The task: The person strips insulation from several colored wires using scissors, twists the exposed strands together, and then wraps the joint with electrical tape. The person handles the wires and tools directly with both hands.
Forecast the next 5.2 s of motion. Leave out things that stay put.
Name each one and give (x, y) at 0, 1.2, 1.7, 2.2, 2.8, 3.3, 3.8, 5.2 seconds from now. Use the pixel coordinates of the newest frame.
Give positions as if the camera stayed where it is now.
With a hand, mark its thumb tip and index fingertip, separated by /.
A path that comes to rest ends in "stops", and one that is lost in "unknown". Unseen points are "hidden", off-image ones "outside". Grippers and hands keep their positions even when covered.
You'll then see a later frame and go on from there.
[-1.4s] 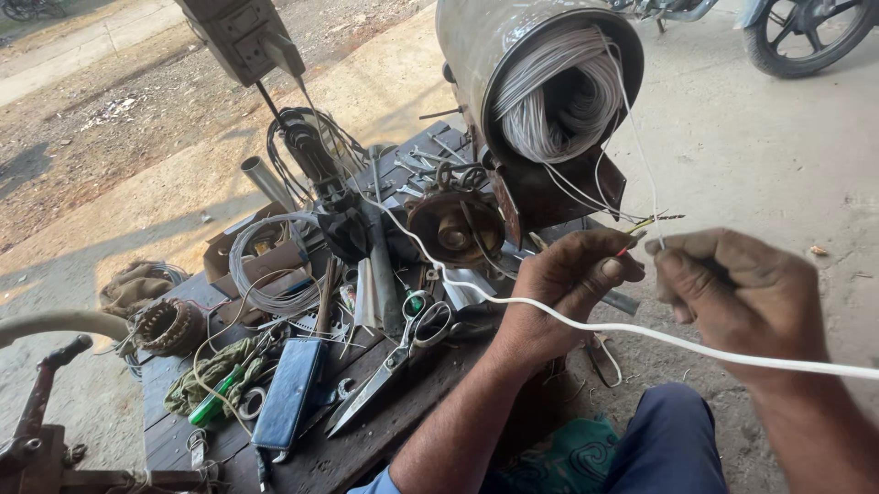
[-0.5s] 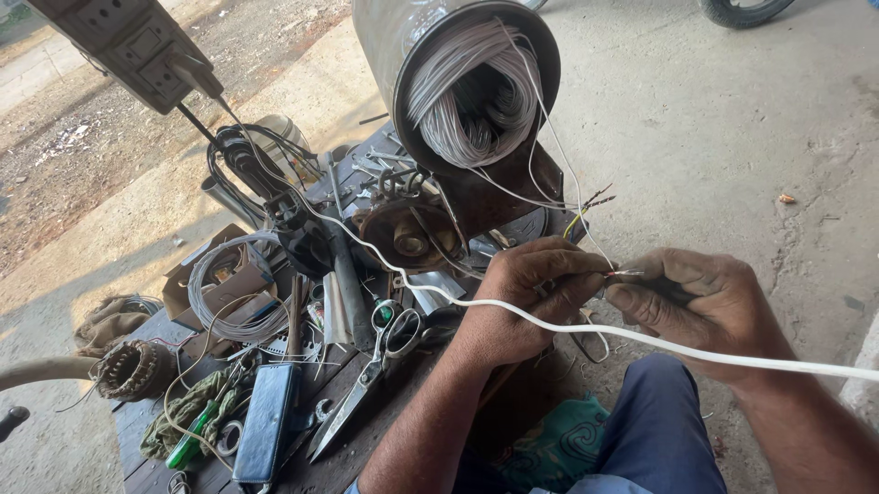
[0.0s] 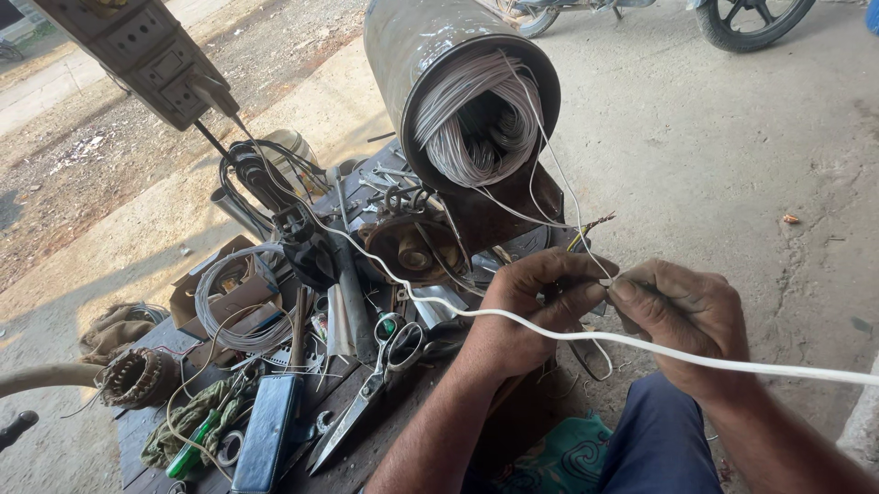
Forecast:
right hand: (626, 288)/(611, 298) (614, 297)/(630, 280) (635, 288)/(669, 280) (611, 292)/(611, 290) (615, 297)/(630, 288) (626, 298)/(639, 287) (608, 303)/(608, 295) (622, 309)/(633, 298)

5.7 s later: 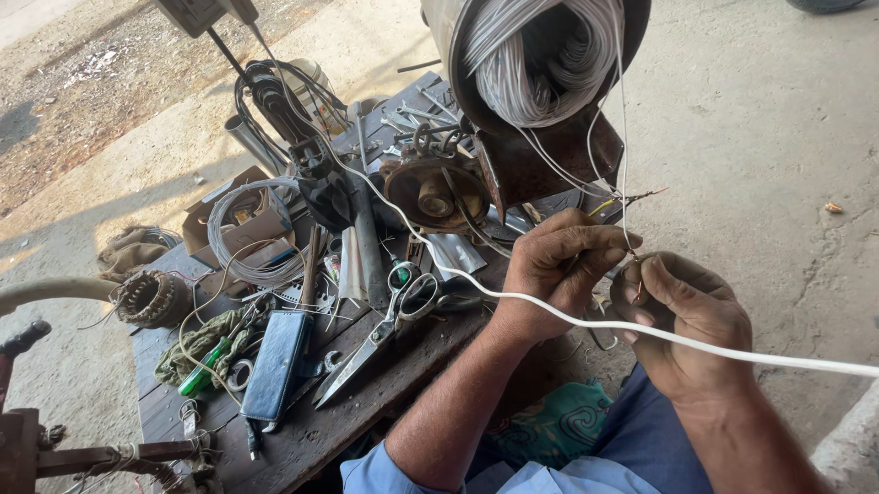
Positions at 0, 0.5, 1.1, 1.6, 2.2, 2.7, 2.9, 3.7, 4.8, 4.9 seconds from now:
dark-handled pliers: (460, 298) (460, 298) hidden hidden (490, 328) (511, 329) (658, 316) (735, 268) (707, 264) (706, 263)
cable with red, yellow and blue wires: (604, 220) (604, 226) (563, 269) (563, 269) (563, 269) (563, 269) (563, 269) (555, 263) (565, 246) (564, 244)
white motor lead wire: (624, 151) (614, 175) (599, 177) (583, 178) stops
left hand: (622, 253)/(629, 244) (631, 260)/(636, 249) (564, 292)/(536, 255) (506, 300)/(454, 256) (462, 307)/(444, 273) (640, 364)/(619, 310) (630, 360)/(620, 308) (641, 298)/(637, 293) (590, 258)/(593, 258) (590, 263)/(596, 248)
right hand: (668, 268)/(643, 269) (658, 280)/(674, 264) (601, 281)/(578, 267) (461, 311)/(454, 281) (511, 339)/(523, 320) (588, 361)/(562, 348) (639, 347)/(630, 345) (712, 298)/(740, 262) (729, 298)/(749, 262) (735, 301)/(753, 264)

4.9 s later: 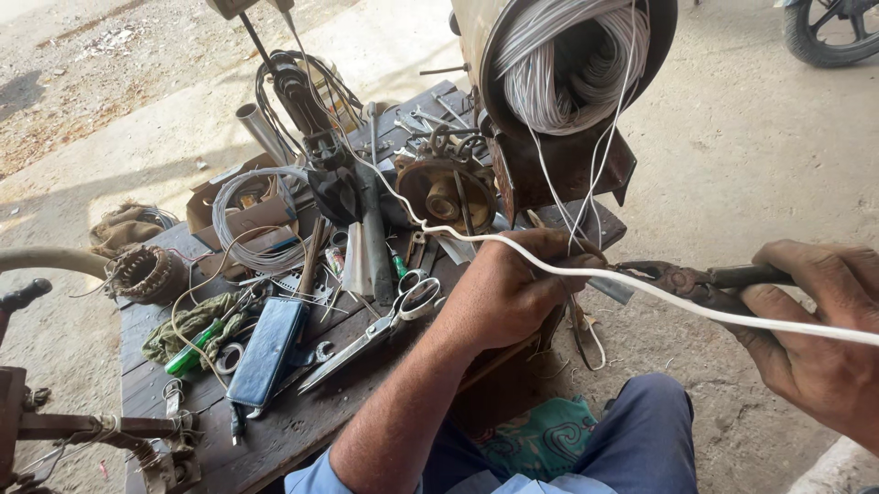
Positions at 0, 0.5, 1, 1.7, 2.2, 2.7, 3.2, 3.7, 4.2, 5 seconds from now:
dark-handled pliers: (703, 287) (687, 304) (721, 301) (693, 294) (693, 297) (695, 276) (692, 303) (697, 274) (692, 276) (712, 260)
left hand: (593, 275)/(599, 261) (587, 276)/(594, 262) (590, 276)/(598, 266) (594, 272)/(595, 264) (590, 274)/(591, 267) (586, 274)/(590, 272) (586, 273)/(591, 264) (590, 273)/(590, 270) (582, 268)/(585, 259) (580, 277)/(589, 277)
right hand: (728, 326)/(748, 291) (705, 347)/(729, 316) (737, 336)/(756, 280) (711, 344)/(745, 309) (706, 352)/(713, 252) (708, 327)/(699, 275) (712, 352)/(687, 277) (722, 321)/(760, 278) (720, 330)/(755, 288) (765, 239)/(794, 198)

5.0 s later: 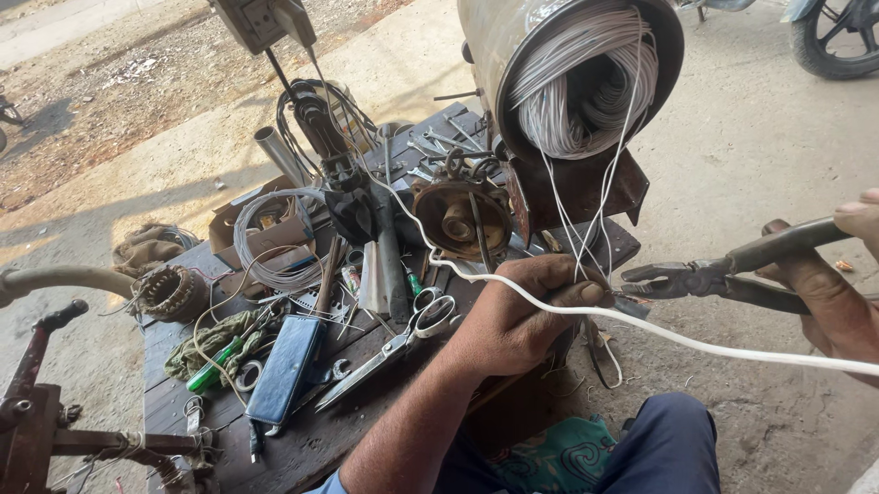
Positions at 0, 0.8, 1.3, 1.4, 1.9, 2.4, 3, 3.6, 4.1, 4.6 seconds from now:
dark-handled pliers: (728, 276) (727, 280) (725, 283) (725, 285) (716, 282) (710, 279) (738, 344) (724, 353) (708, 353) (687, 390)
cable with red, yellow and blue wires: (584, 277) (585, 275) (587, 275) (586, 276) (582, 270) (583, 265) (584, 280) (612, 266) (607, 268) (615, 263)
white motor lead wire: (613, 172) (613, 172) (613, 172) (613, 172) (613, 172) (613, 172) (611, 178) (632, 179) stops
left hand: (595, 296)/(604, 295) (597, 294)/(600, 292) (592, 292)/(601, 295) (592, 293)/(602, 295) (594, 290)/(594, 285) (593, 282)/(593, 269) (581, 312)/(584, 295) (629, 312)/(631, 296) (627, 311)/(630, 297) (630, 310)/(637, 297)
right hand: (782, 255)/(810, 214) (761, 269)/(776, 233) (757, 248)/(780, 217) (758, 251)/(780, 226) (763, 288)/(757, 246) (771, 343)/(794, 317) (741, 399)/(756, 337) (722, 399)/(762, 349) (712, 395)/(752, 354) (732, 425)/(716, 447)

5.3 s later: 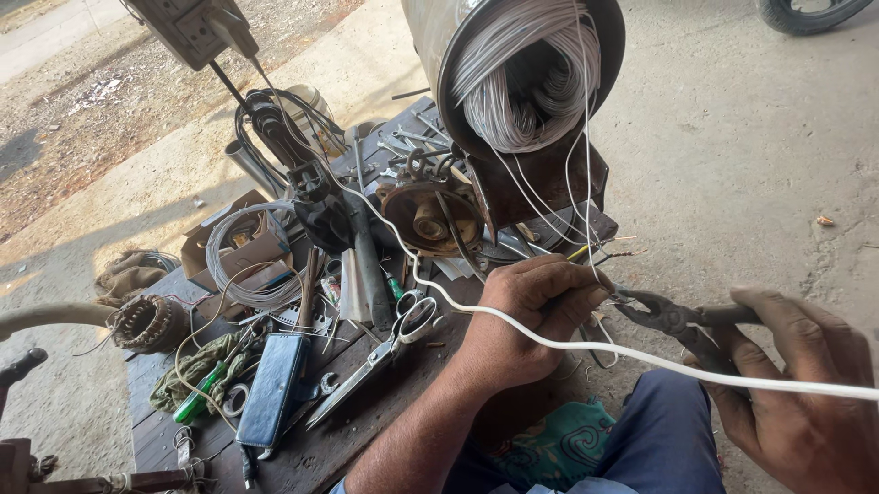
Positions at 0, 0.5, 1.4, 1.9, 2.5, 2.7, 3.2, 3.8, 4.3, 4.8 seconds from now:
dark-handled pliers: (691, 327) (668, 355) (694, 324) (699, 316) (699, 310) (704, 296) (707, 298) (748, 279) (706, 307) (679, 313)
cable with red, yellow and blue wires: (580, 257) (583, 248) (578, 258) (581, 252) (581, 252) (577, 254) (577, 255) (562, 272) (536, 279) (524, 270)
white motor lead wire: (588, 172) (592, 166) (586, 167) (589, 167) (591, 167) (589, 169) (588, 166) (565, 178) (556, 187) (556, 187)
left hand: (599, 296)/(598, 284) (598, 291)/(603, 275) (601, 293)/(600, 289) (598, 291)/(599, 283) (595, 291)/(602, 284) (592, 293)/(599, 284) (591, 294)/(592, 277) (568, 302)/(552, 291) (608, 372)/(593, 352) (583, 316)/(560, 274)
right hand: (702, 375)/(728, 330) (696, 377)/(689, 399) (710, 354)/(735, 330) (717, 346)/(767, 333) (734, 362)/(730, 258) (751, 325)/(763, 294) (730, 353)/(754, 283) (747, 319)/(754, 301) (703, 353)/(716, 321) (686, 362)/(687, 321)

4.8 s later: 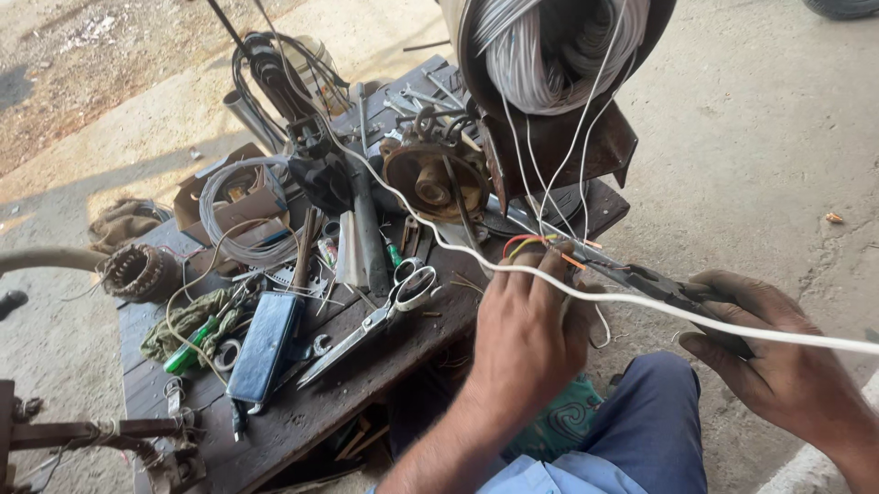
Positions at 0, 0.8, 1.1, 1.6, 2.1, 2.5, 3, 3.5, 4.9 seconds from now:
dark-handled pliers: (681, 298) (686, 309) (685, 309) (660, 349) (680, 318) (669, 349) (691, 312) (683, 314) (704, 306)
cable with red, yellow and blue wires: (530, 243) (543, 235) (547, 238) (545, 236) (547, 242) (545, 237) (554, 242) stops
left hand: (586, 294)/(567, 250) (586, 281)/(585, 275) (587, 281)/(581, 281) (574, 286)/(585, 280) (582, 291)/(591, 283) (577, 288)/(586, 284) (589, 289)/(602, 285) stops
right hand: (683, 347)/(689, 307) (683, 355)/(718, 318) (680, 353)/(719, 320) (702, 378)/(693, 399) (679, 367)/(706, 319) (711, 358)/(709, 385) (692, 333)/(724, 291) (688, 336)/(739, 339) (727, 321)/(741, 298)

